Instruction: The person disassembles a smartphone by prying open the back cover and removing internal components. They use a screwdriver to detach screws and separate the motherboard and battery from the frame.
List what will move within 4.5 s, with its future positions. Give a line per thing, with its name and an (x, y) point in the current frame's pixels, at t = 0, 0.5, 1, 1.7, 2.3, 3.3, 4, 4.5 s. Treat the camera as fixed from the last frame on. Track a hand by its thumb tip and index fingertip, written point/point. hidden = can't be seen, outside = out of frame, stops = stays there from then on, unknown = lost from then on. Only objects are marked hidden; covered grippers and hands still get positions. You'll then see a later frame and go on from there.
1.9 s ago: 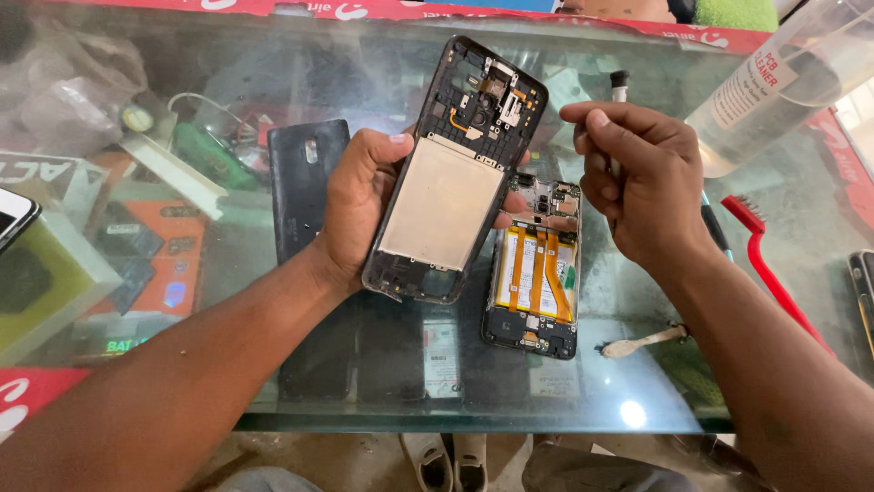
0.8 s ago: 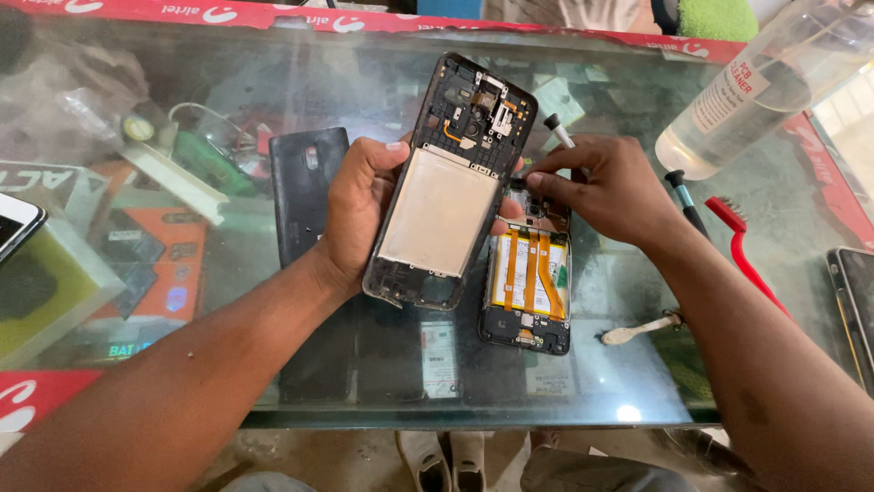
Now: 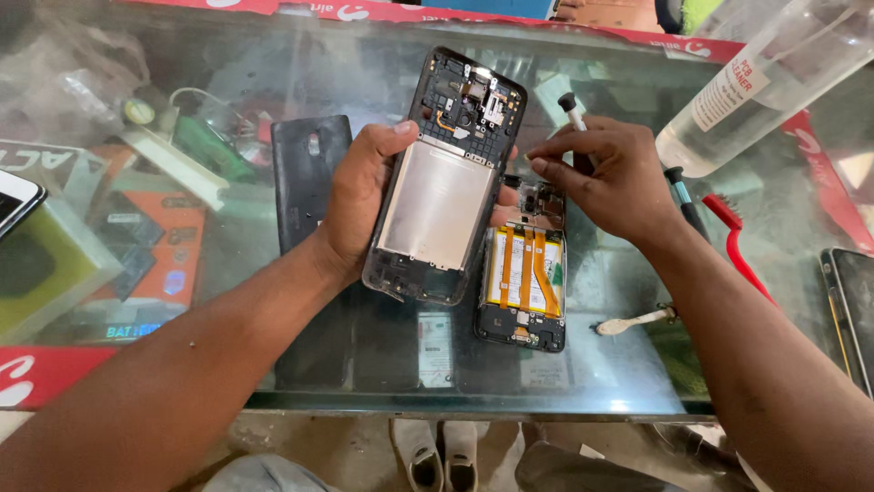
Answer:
black phone midframe with metal plate: (445, 178) (436, 207) (233, 247) (203, 224) stops
white screwdriver with black cap: (583, 137) (593, 132) (586, 122) (583, 115) (546, 147) (624, 135) (673, 327) (664, 332)
opened phone body with yellow-edged battery: (524, 267) (524, 267) (524, 267) (524, 267) (524, 267) (503, 274) (510, 277) (513, 275)
small black phone component: (552, 200) (552, 200) (552, 200) (552, 200) (527, 198) (589, 181) stops
left hand: (408, 124)/(502, 143) (397, 133)/(424, 149) (199, 193)/(215, 196) (337, 277)/(339, 248) (374, 275)/(373, 232) (477, 186)/(498, 187) (482, 187)/(507, 185) (481, 187)/(508, 186)
right hand: (540, 167)/(537, 151) (544, 157)/(545, 143) (538, 149)/(541, 141) (539, 144)/(540, 134) (521, 186)/(519, 173) (658, 71)/(620, 90) (605, 290)/(665, 299) (617, 299)/(658, 313)

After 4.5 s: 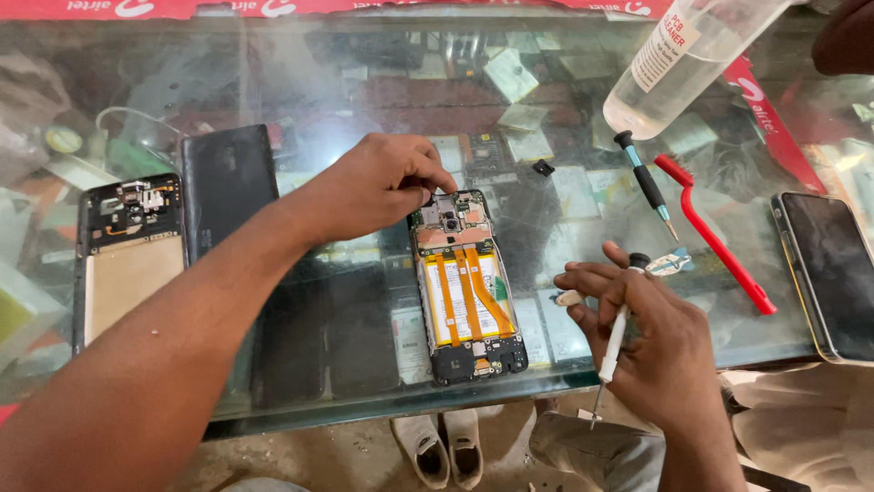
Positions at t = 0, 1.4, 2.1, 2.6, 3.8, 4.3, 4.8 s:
white screwdriver with black cap: (617, 335) hidden hidden (702, 301) (609, 96) (568, 106) (554, 115)
opened phone body with yellow-edged battery: (466, 287) (454, 303) (451, 305) (447, 306) stops
left hand: (423, 197)/(452, 192) (416, 214)/(437, 206) (413, 217)/(437, 209) (409, 220)/(433, 210) (409, 202)/(436, 199) (394, 209)/(426, 188) (395, 225)/(427, 198)
right hand: (571, 303)/(610, 317) (732, 430)/(694, 422) (718, 391)/(688, 380) (685, 268)/(660, 258) (561, 116)/(547, 71) (530, 119)/(518, 132) (515, 130)/(512, 144)

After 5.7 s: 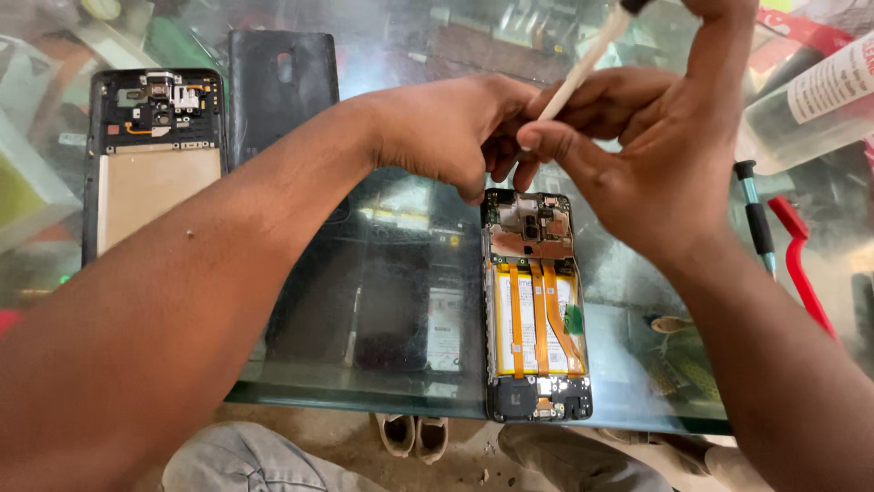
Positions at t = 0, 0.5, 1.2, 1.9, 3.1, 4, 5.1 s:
white screwdriver with black cap: (576, 79) (555, 97) (559, 100) (565, 119) (565, 113) (564, 115) (551, 136)
opened phone body with yellow-edged battery: (535, 305) (534, 302) (536, 306) (533, 304) (533, 303) (554, 303) (536, 322)
left hand: (483, 201)/(537, 156) (483, 201)/(543, 159) (479, 201)/(539, 163) (481, 198)/(534, 162) (480, 198)/(525, 164) (477, 195)/(534, 159) (474, 220)/(538, 165)
right hand: (540, 120)/outside (519, 143)/(611, 37) (521, 141)/(623, 57) (549, 148)/(636, 65) (527, 117)/(601, 44) (532, 132)/(598, 44) (534, 138)/(605, 59)

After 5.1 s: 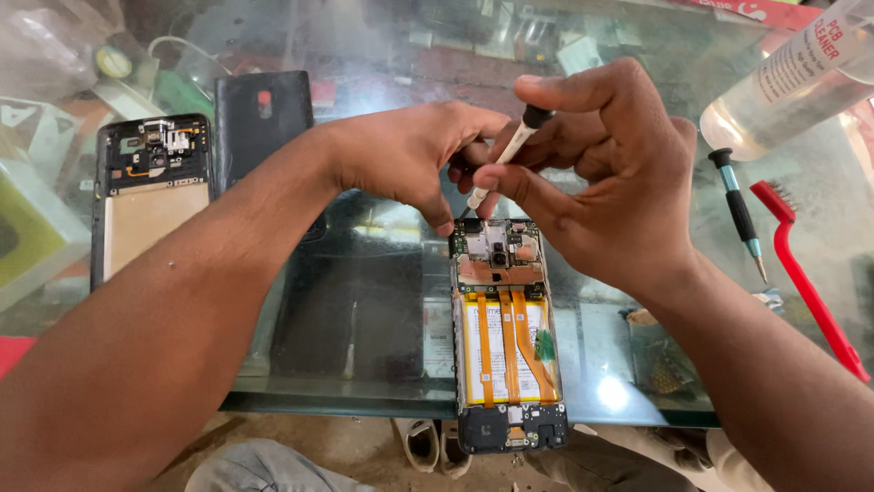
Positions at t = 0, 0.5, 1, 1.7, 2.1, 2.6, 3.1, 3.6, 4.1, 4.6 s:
white screwdriver with black cap: (501, 161) (498, 157) (499, 161) (507, 164) (495, 184) (523, 178) (515, 198) (511, 202) (508, 205) hidden
opened phone body with yellow-edged battery: (507, 336) (504, 334) (504, 337) (505, 335) (521, 350) (526, 336) (522, 337) (531, 339) (521, 336) (528, 335)
left hand: (450, 239)/(505, 182) (450, 240)/(502, 185) (450, 240)/(497, 179) (446, 236)/(499, 171) (455, 249)/(497, 199) (466, 288)/(523, 220) (475, 316)/(558, 236) (481, 315)/(533, 224) (473, 318)/(552, 231) (484, 311)/(544, 216)
right hand: (488, 163)/(538, 89) (485, 176)/(526, 92) (476, 171)/(506, 125) (471, 169)/(489, 158) (488, 170)/(503, 180) (551, 186)/(544, 184) (523, 185)/(565, 181) (564, 208)/(583, 202) (545, 183)/(573, 167) (568, 210)/(589, 195)

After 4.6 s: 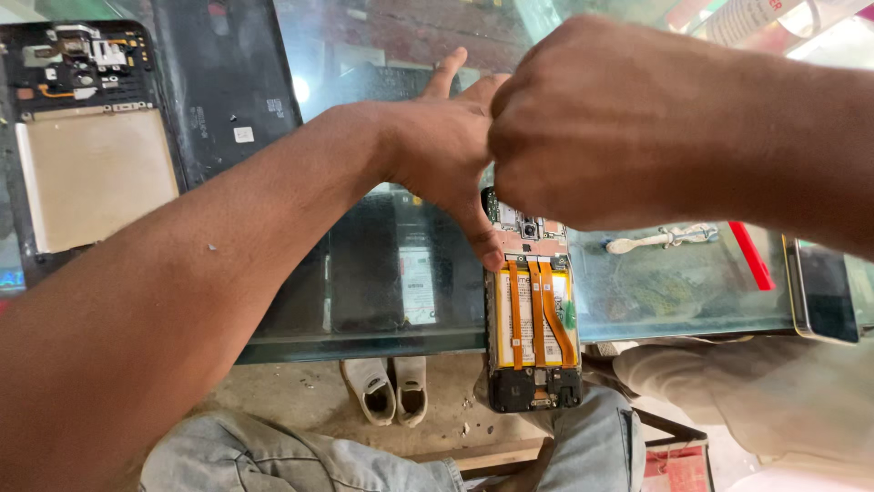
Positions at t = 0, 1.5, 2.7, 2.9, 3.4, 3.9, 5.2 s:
white screwdriver with black cap: hidden (537, 156) (546, 94) (546, 108) (548, 98) (553, 100) (558, 95)
left hand: (489, 277)/(547, 178) (491, 279)/(529, 188) (466, 238)/(528, 179) (467, 236)/(516, 176) (460, 230)/(508, 170) (456, 228)/(503, 163) (450, 231)/(507, 174)
right hand: (584, 174)/(610, 158) (540, 178)/(500, 120) (532, 100)/outside (502, 123)/outside (510, 133)/outside (522, 137)/outside (537, 110)/outside

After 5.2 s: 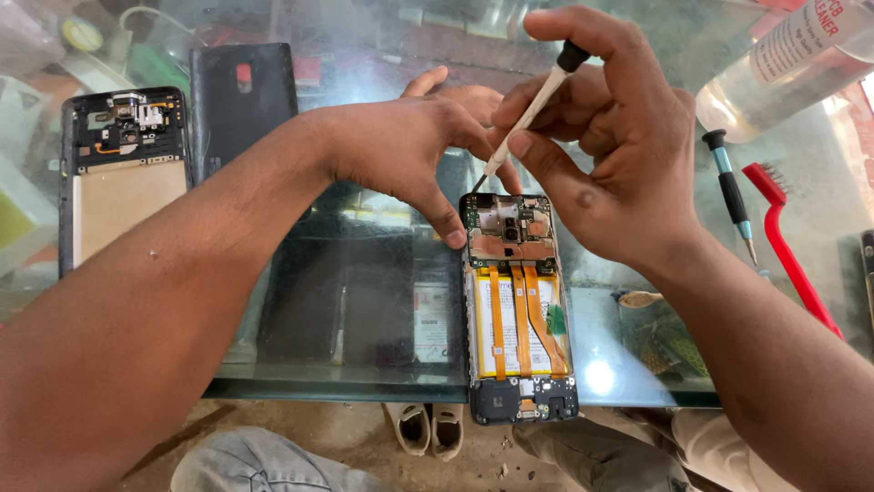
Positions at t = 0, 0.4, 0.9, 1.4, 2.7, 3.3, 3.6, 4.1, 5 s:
white screwdriver with black cap: (527, 116) (531, 120) (532, 118) (574, 84) (609, 53) (609, 165) (598, 165) (599, 158) (605, 172)
phone motherboard with copper shield: (509, 231) (509, 231) (509, 231) (509, 231) (525, 232) (538, 232) (537, 235) (537, 218) (536, 210)
left hand: (446, 250)/(502, 196) (444, 251)/(505, 195) (443, 252)/(513, 194) (452, 248)/(513, 197) (458, 231)/(488, 211) (473, 231)/(503, 202) (469, 233)/(498, 205) (465, 223)/(497, 192) (470, 227)/(496, 199)
right hand: (511, 131)/(556, 25) (518, 135)/(549, 28) (519, 134)/(546, 17) (569, 104)/outside (612, 32)/(623, 23) (567, 220)/(549, 197) (553, 219)/(549, 204) (557, 192)/(554, 185) (562, 202)/(549, 184)

